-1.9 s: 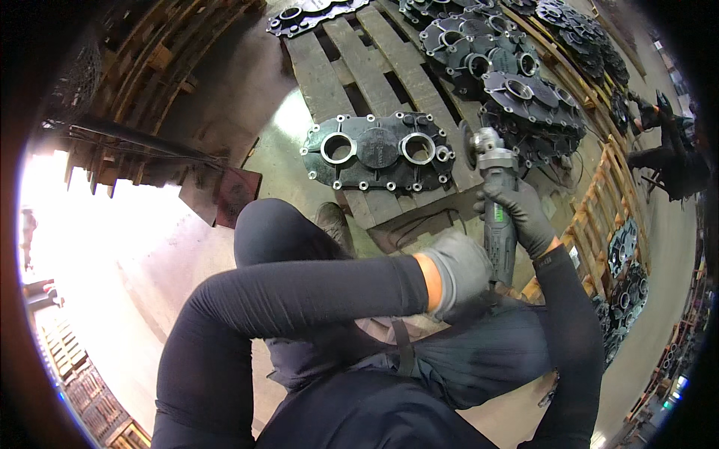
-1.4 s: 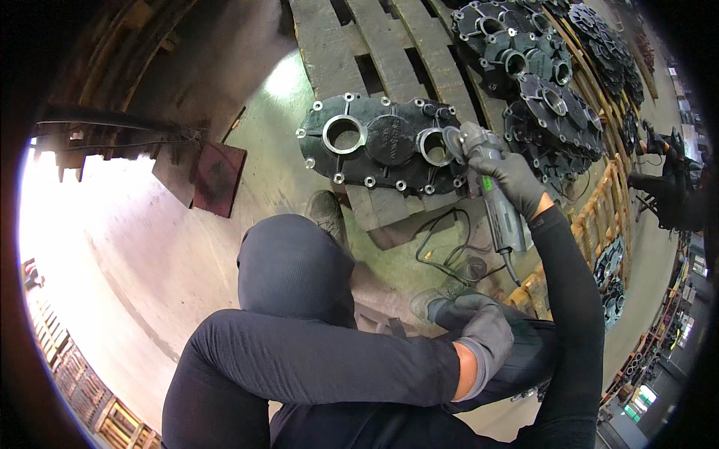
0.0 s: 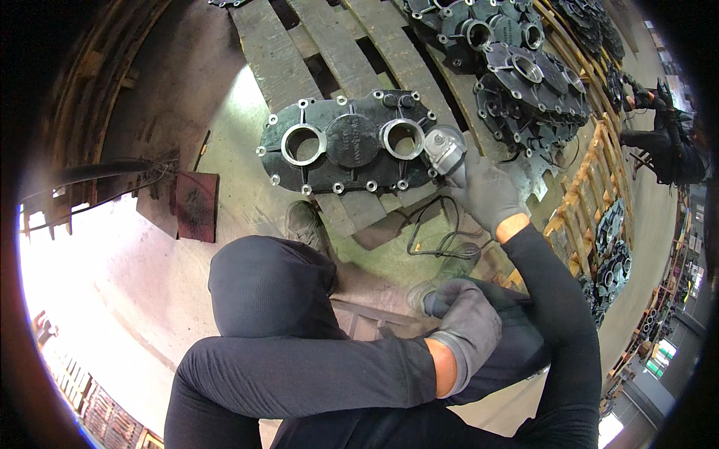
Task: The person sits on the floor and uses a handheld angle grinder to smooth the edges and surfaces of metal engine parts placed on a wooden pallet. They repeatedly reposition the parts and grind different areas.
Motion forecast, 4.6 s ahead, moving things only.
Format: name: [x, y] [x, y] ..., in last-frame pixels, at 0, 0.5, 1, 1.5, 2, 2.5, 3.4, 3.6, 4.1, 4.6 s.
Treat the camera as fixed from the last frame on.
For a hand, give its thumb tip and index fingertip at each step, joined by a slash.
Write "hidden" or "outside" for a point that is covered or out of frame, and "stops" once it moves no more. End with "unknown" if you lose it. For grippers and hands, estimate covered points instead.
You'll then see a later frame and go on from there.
gray corded angle grinder: [465, 176] [488, 179] [482, 166] [497, 201] [478, 182] [461, 204] [484, 190] [502, 177] [471, 177] [451, 155]
left hand: [462, 334]/[459, 326] [459, 330]/[456, 325] [463, 323]/[460, 318] [464, 316]/[461, 312] [466, 314]/[463, 307] [462, 319]/[469, 305] [466, 320]/[470, 307] [465, 320]/[471, 305] [470, 322]/[474, 307] [478, 323]/[476, 309]
right hand: [459, 190]/[475, 152] [479, 188]/[494, 157] [461, 163]/[476, 153] [479, 183]/[481, 180] [463, 155]/[462, 168] [460, 180]/[451, 187] [481, 203]/[493, 163] [490, 191]/[504, 162] [453, 155]/[458, 167] [422, 148]/[436, 139]

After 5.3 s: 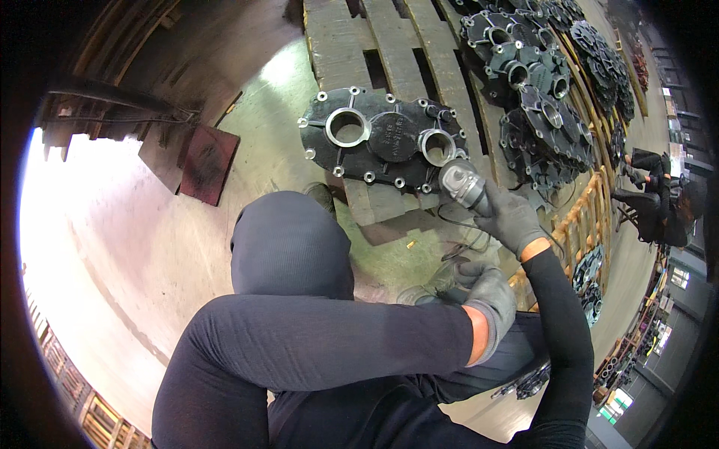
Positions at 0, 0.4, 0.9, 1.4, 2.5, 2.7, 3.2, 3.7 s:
gray corded angle grinder: [483, 207] [489, 183] [482, 205] [457, 223] [497, 191] [508, 186] [455, 207] [401, 164]
left hand: [475, 318]/[476, 306] [472, 316]/[476, 304] [473, 316]/[476, 305] [470, 319]/[475, 309] [461, 318]/[467, 305] [467, 319]/[472, 304] [523, 329]/[521, 322] [556, 321]/[548, 317]
right hand: [480, 219]/[488, 182] [475, 166]/[477, 167] [477, 188]/[477, 193] [454, 204]/[456, 204] [490, 201]/[506, 167] [495, 193]/[510, 169] [440, 200]/[449, 183] [389, 143]/[392, 150]

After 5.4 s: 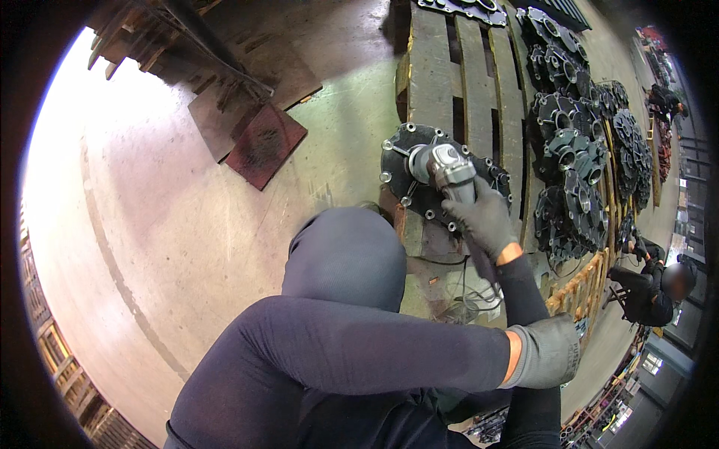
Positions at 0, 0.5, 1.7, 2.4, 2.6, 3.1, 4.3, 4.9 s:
gray corded angle grinder: [464, 202] [443, 194] [433, 247] [417, 247] [429, 253] [526, 296] [490, 287] [495, 286]
left hand: [561, 359]/[559, 356] [570, 357]/[568, 354] [544, 368]/[544, 358] [541, 365]/[540, 357] [533, 369]/[532, 363] [508, 383]/[508, 377] [498, 381]/[497, 377] [501, 375]/[499, 371]
right hand: [446, 203]/[464, 182] [440, 207]/[452, 178] [429, 235]/[434, 231] [416, 237]/[423, 226] [428, 247]/[433, 237] [525, 287]/[528, 283] [482, 285]/[498, 275] [487, 282]/[500, 275]

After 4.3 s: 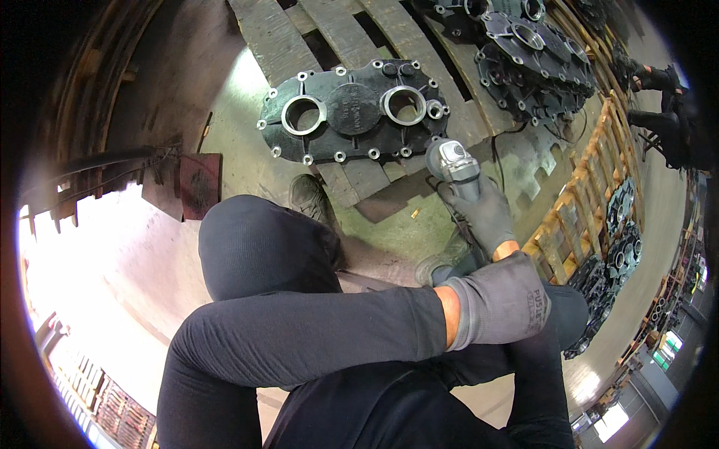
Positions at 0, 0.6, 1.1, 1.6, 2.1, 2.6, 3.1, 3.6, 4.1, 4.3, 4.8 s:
gray corded angle grinder: [467, 196] [474, 192] [484, 190] [495, 151] [489, 149] [484, 116] [481, 107] [482, 106] [484, 103] [480, 103] [497, 158]
left hand: [521, 310]/[520, 305] [516, 305]/[512, 301] [513, 303]/[507, 298] [520, 307]/[524, 294] [517, 308]/[517, 297] [523, 307]/[523, 296] [530, 304]/[529, 295] [528, 298]/[529, 290] [528, 303]/[529, 293] [528, 303]/[528, 293] [529, 315]/[528, 306]
right hand: [454, 200]/[473, 178] [457, 193]/[476, 177] [469, 191]/[487, 177] [478, 151]/[495, 130] [474, 152]/[490, 128] [476, 126]/[492, 105] [473, 117]/[486, 94] [472, 115]/[484, 93] [474, 113]/[488, 93] [471, 112]/[487, 94] [481, 155]/[496, 134]

